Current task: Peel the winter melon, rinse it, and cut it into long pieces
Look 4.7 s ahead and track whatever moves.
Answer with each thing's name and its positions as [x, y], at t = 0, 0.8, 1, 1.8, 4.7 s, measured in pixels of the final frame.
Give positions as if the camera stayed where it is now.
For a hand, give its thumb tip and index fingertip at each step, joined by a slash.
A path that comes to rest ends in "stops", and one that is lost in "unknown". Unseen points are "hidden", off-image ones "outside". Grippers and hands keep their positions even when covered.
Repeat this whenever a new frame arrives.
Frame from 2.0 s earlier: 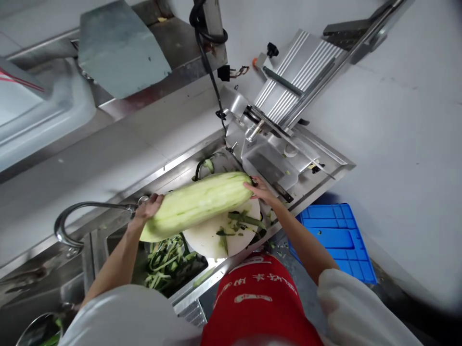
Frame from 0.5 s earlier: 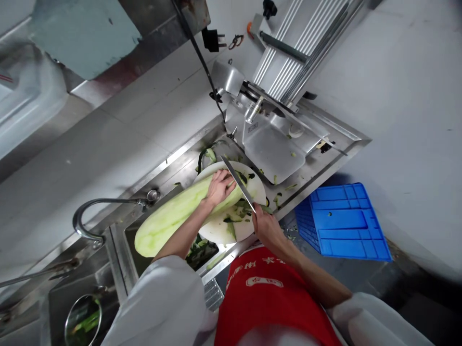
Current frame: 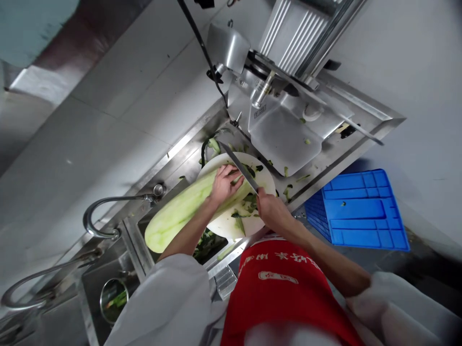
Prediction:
peeled winter melon: [193, 208] [194, 208] [194, 206] [196, 207] [218, 190]
steel cleaver: [242, 170] [239, 166] [243, 169] [256, 182] [265, 180]
right hand: [262, 205]/[259, 202] [257, 197]/[257, 196] [260, 197]/[258, 195] [268, 207]/[266, 204] [282, 199]/[285, 187]

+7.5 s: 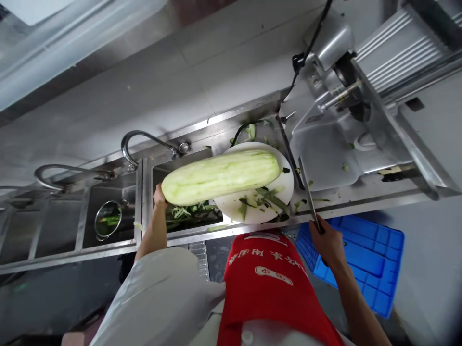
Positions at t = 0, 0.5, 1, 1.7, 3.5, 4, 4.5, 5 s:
peeled winter melon: hidden hidden hidden [247, 157] [247, 157] [245, 156] [236, 148] [237, 150]
steel cleaver: [309, 195] [318, 199] [310, 199] [236, 213] [337, 172] [331, 168] [328, 171] [328, 171]
right hand: [310, 221]/[312, 215] [317, 225]/[324, 220] [310, 232]/[317, 235] [259, 231]/[265, 233] [335, 197]/[348, 190] [333, 192]/[336, 185] [294, 191]/[299, 182] [198, 211]/[201, 202]

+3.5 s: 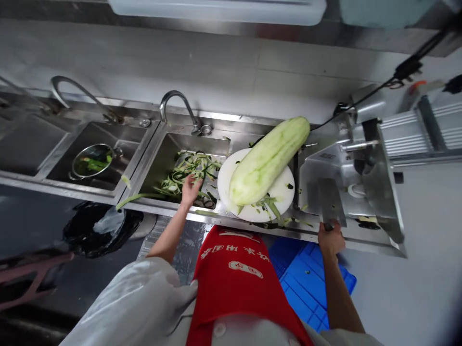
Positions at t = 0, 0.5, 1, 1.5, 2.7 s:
peeled winter melon: [269, 161] [268, 158] [262, 148] stops
handful of melon trimmings: [267, 206] [267, 206] [267, 206] [267, 206] [225, 189]
left hand: [202, 178]/[196, 176] [244, 196]/[223, 175] [221, 167]/[211, 155] [189, 184]/[197, 187] [149, 198]/[147, 195]
right hand: [321, 223]/[333, 221] [320, 219]/[324, 215] [290, 205]/[296, 200] [198, 189]/[203, 183] [222, 188]/[238, 189]

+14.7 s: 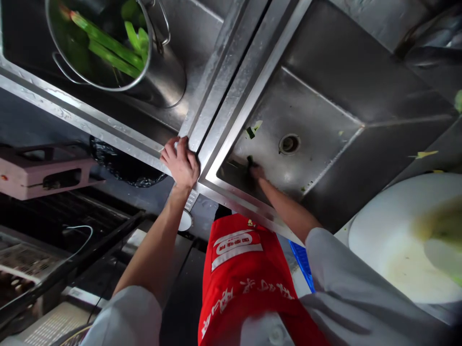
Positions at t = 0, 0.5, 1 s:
small dark peel scraps: hidden [246, 138] [233, 166]

